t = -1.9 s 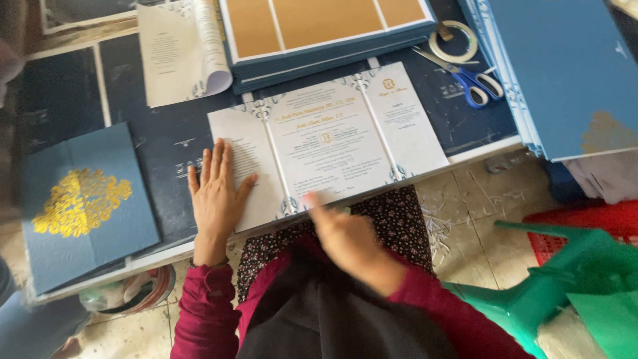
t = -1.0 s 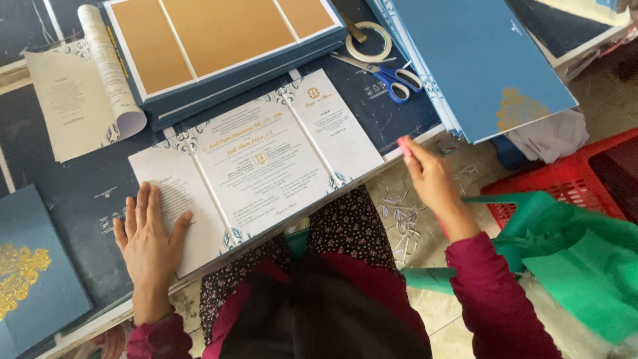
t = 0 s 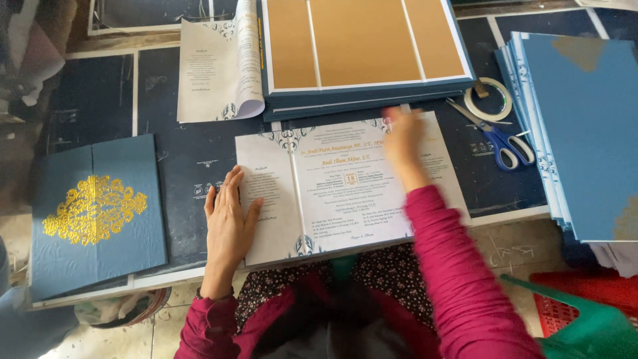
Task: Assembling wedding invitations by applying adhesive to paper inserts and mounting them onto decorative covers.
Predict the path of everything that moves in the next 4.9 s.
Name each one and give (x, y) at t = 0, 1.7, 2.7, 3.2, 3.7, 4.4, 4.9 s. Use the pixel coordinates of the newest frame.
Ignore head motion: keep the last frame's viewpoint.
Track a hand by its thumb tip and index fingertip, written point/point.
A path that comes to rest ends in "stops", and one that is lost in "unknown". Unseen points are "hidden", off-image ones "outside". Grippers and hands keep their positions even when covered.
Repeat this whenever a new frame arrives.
red creasing tool: (390, 116) hidden (538, 271) (489, 193) (461, 152) (519, 259) (504, 256)
assembled invitation with white insert: (349, 186) hidden (591, 137) stops
blue cover with brown inner panels: (364, 38) (365, 42) (389, 190) (361, 191) (340, 186) stops
left hand: (263, 199)/(242, 176) (317, 95)/(314, 88) (328, 247)/(329, 221) (335, 253)/(332, 214) (349, 253)/(341, 198) (351, 246)/(340, 196) (338, 250)/(323, 199)

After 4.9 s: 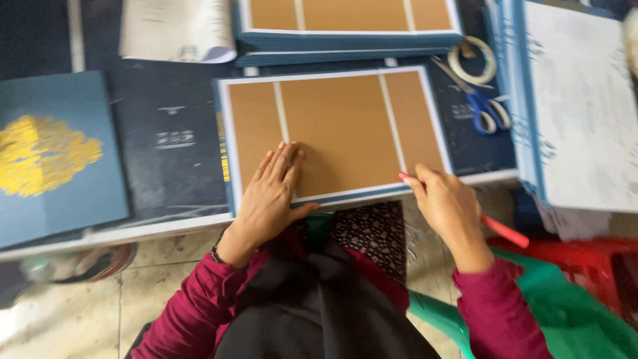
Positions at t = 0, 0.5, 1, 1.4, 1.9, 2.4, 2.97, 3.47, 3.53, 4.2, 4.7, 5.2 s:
red creasing tool: (478, 217) (379, 213) (360, 147) (336, 113) (322, 139) (365, 164) (324, 166) (325, 213) (329, 219) (455, 158) (476, 210) (475, 199)
white printed insert sheet: (179, 28) (179, 28) (179, 28) (179, 28) outside outside outside (438, 154) (411, 173) (327, 135) (347, 137) (348, 137)
left hand: (318, 209)/(305, 155) (297, 212)/(291, 173) (282, 216)/(274, 181) (280, 205)/(273, 177) (234, 54)/(201, 5) (225, 19)/outside (200, 60)/outside (329, 150)/(331, 101) (314, 139)/(313, 111) (213, 167)/(211, 170) (212, 205)/(209, 208) (214, 203)/(212, 206)
right hand: (406, 185)/(415, 190) (302, 206)/(306, 204) (293, 120)/(307, 125) (273, 85)/(277, 83) (313, 143)/(329, 143) (353, 167)/(361, 174) (306, 128)/(309, 133) (311, 155)/(313, 151) (314, 148)/(316, 143) (433, 156)/(433, 146) (463, 180)/(469, 178) (457, 183)/(464, 181)

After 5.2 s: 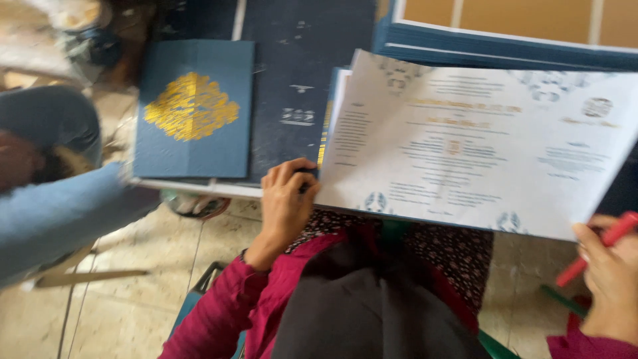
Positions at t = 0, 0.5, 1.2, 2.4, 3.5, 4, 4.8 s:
red creasing tool: (596, 249) (592, 241) (601, 242) (585, 221) (504, 236) (502, 172) (499, 279)
white printed insert sheet: (464, 148) (433, 146) (441, 153) stops
left hand: (315, 184)/(313, 187) (311, 184)/(304, 188) (321, 197)/(314, 172) (396, 139)/(372, 88) (489, 219)/(489, 162) (488, 223)/(488, 162) (480, 216)/(479, 164)
right hand: (576, 225)/(587, 226) (558, 220)/(568, 223) (564, 224)/(572, 221) (545, 220)/(554, 222) (493, 238)/(502, 215) (504, 112)/(503, 98) (494, 224)/(499, 206)

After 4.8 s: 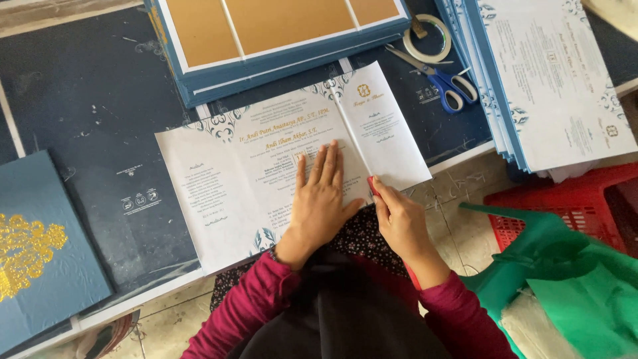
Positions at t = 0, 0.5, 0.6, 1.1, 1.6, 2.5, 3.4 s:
red creasing tool: (399, 244) (377, 180) (363, 154) (370, 232) (361, 261) (267, 199) (262, 196)
left hand: (360, 200)/(338, 155) (211, 202)/(175, 182) (206, 201)/(175, 184) (199, 214)/(187, 223) stops
right hand: (374, 200)/(370, 183) (348, 126)/(340, 107) (337, 98)/(330, 81) (353, 182)/(343, 164) (350, 224)/(345, 208) (236, 163)/(237, 154) (236, 150)/(228, 131)

